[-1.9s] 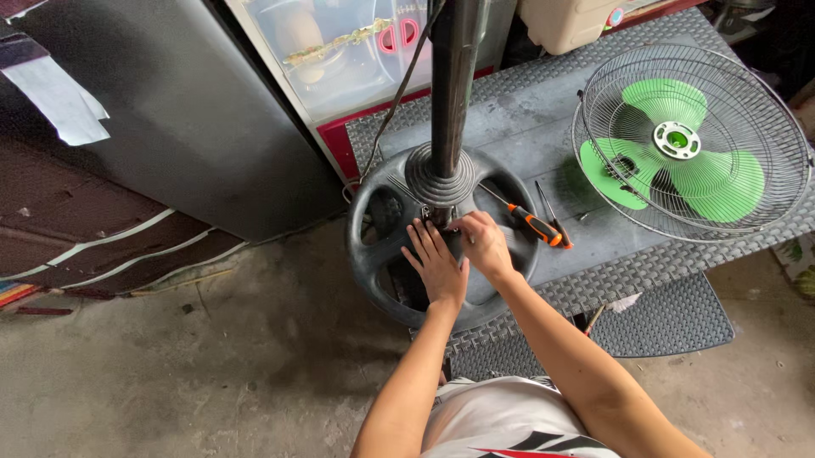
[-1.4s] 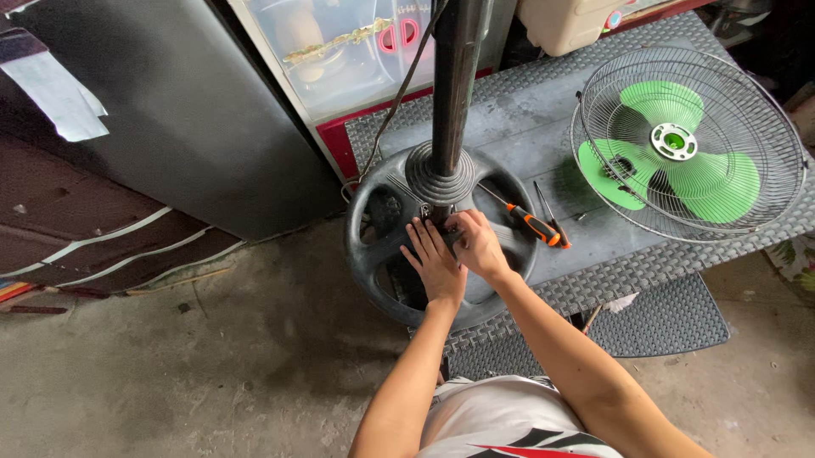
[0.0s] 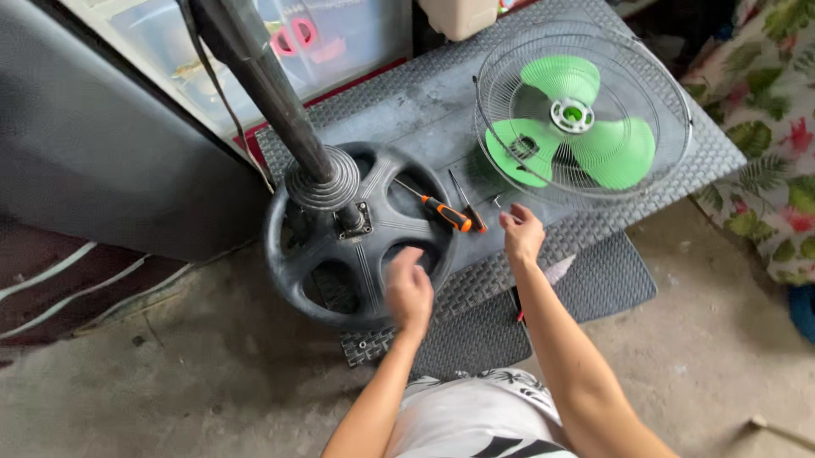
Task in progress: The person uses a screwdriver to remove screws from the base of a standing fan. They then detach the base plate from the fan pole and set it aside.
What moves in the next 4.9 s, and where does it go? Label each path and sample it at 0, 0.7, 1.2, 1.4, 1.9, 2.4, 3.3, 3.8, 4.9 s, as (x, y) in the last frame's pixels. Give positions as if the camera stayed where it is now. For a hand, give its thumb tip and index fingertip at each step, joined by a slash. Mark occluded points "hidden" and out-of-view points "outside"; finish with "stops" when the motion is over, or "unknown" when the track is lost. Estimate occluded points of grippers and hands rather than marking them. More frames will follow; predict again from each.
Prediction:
black ribbed pole collar: (322, 179) (322, 179) (325, 194) (330, 187) (332, 179) (330, 183) (330, 192) (324, 180) (338, 174)
large orange and black screwdriver: (441, 209) (441, 209) (441, 209) (441, 209) (441, 209) (441, 209) (407, 307) (420, 272) (380, 193)
left hand: (418, 268)/(417, 252) (351, 201)/(275, 221) (349, 204)/(325, 193) (360, 203)/(350, 186) (365, 209)/(332, 194) (347, 185)/(331, 172) (340, 195)/(340, 188) (333, 167)/(323, 159) (350, 172)/(341, 159)
right hand: (507, 217)/(517, 207) (392, 228)/(396, 200) (351, 172)/(362, 151) (357, 152)/(354, 168) (358, 147)/(345, 156) (355, 163)/(347, 175) (391, 300)/(424, 248) (433, 292)/(440, 256) (365, 208)/(370, 177)

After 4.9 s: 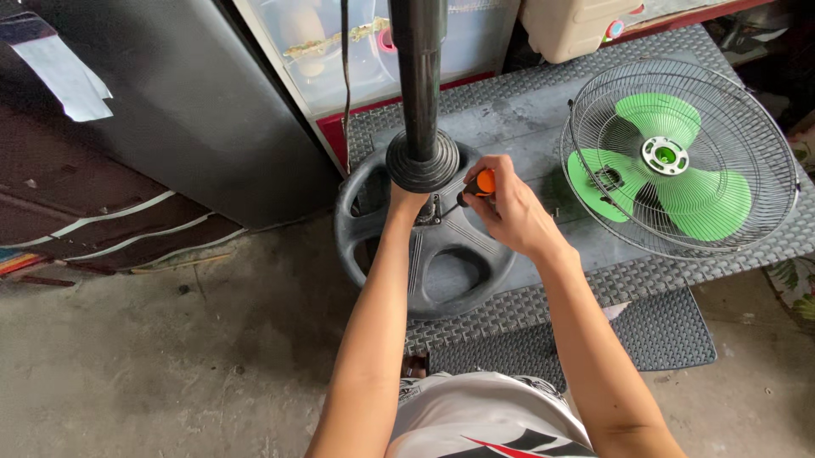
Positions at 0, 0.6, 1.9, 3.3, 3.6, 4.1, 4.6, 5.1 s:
large orange and black screwdriver: (476, 187) (457, 188) (436, 189) (450, 180) (443, 182) (438, 191) (448, 180) (453, 190)
left hand: (435, 162)/(430, 148) (439, 162)/(431, 146) (442, 165)/(438, 153) (443, 165)/(434, 150) (445, 166)/(435, 156) (439, 164)/(436, 153) (442, 161)/(432, 145) (439, 191)/(380, 143)
right hand: (466, 198)/(481, 169) (451, 202)/(462, 174) (427, 202)/(445, 174) (438, 189)/(454, 159) (437, 198)/(448, 157) (436, 210)/(429, 166) (439, 190)/(451, 154) (463, 200)/(457, 170)

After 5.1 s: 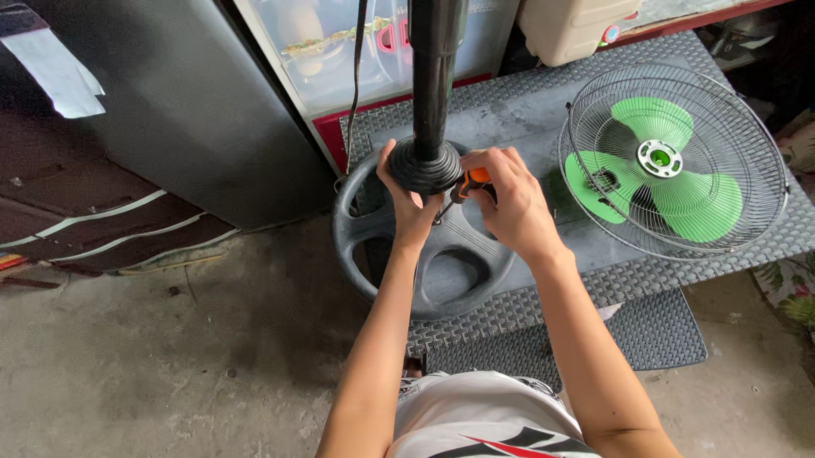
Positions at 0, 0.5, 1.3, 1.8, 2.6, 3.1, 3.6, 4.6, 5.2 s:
black ribbed pole collar: (424, 167) (434, 203) (434, 203) (427, 206) (434, 207) (436, 189) (434, 199) (434, 200) (430, 190)
large orange and black screwdriver: (469, 183) (500, 187) (489, 204) (498, 207) stops
left hand: (446, 187)/(387, 140) (479, 216)/(395, 185) (463, 229)/(402, 207) (439, 224)/(388, 191) (446, 228)/(407, 189) (443, 214)/(402, 165) (445, 219)/(402, 197) (445, 223)/(402, 195) (439, 214)/(401, 198)
right hand: (474, 195)/(469, 165) (485, 192)/(516, 171) (487, 233)/(503, 221) (459, 221)/(448, 203) (457, 219)/(459, 196) (448, 215)/(451, 206) (444, 217)/(450, 214) (436, 224)/(445, 215) (442, 223)/(451, 219)

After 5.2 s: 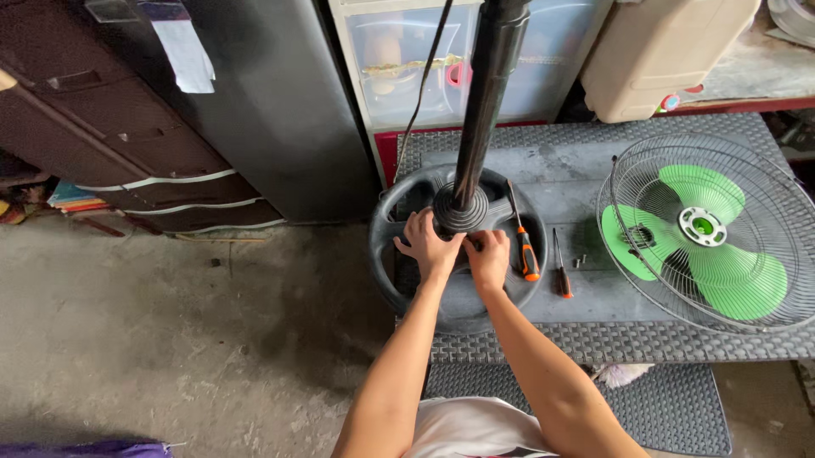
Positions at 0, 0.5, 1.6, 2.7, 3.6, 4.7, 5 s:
black ribbed pole collar: (460, 207) (459, 211) (479, 112) (468, 116) stops
left hand: (464, 233)/(432, 211) (441, 213)/(443, 211) (443, 132)/(453, 119) (464, 236)/(459, 239) (440, 251)/(442, 237) (450, 248)/(454, 239) (453, 235)/(457, 245)
right hand: (465, 240)/(474, 238) (464, 231)/(474, 230) (465, 238)/(472, 236) (480, 247)/(484, 239) (463, 236)/(467, 227) (456, 245)/(462, 233) (457, 242)/(470, 225)

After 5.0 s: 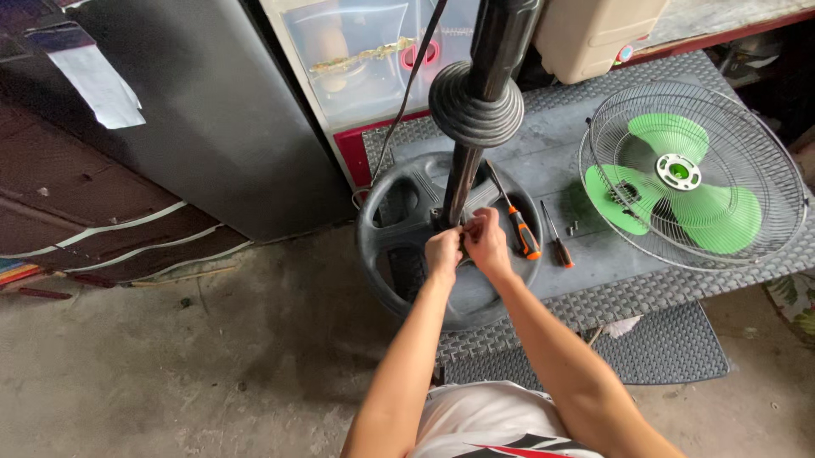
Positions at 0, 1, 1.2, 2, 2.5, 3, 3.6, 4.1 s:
right hand: (466, 234)/(477, 213) (472, 232)/(470, 222) (467, 231)/(479, 217) (486, 254)/(476, 256) (492, 237)/(470, 239) (486, 242)/(463, 236) (475, 228)/(470, 217) (469, 231)/(476, 226)

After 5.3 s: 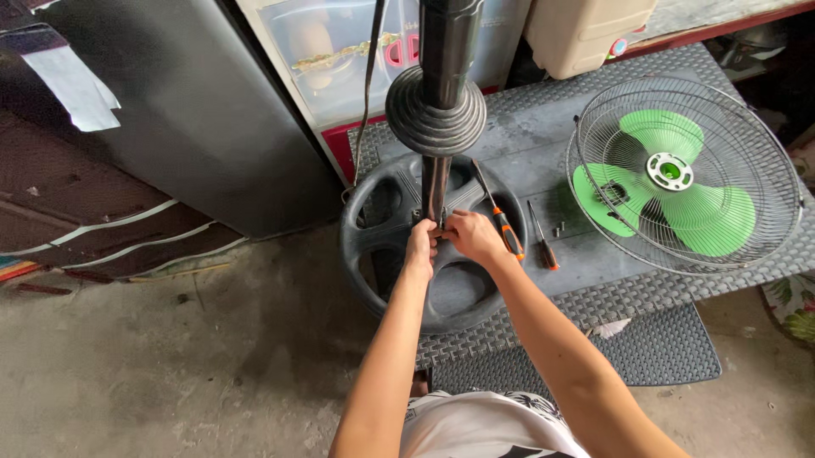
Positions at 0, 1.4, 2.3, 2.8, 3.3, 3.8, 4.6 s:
left hand: (432, 223)/(437, 233) (422, 230)/(439, 230) (431, 229)/(442, 232) (422, 230)/(441, 227) (432, 235)/(442, 236) (423, 229)/(441, 229) (433, 242)/(437, 232)

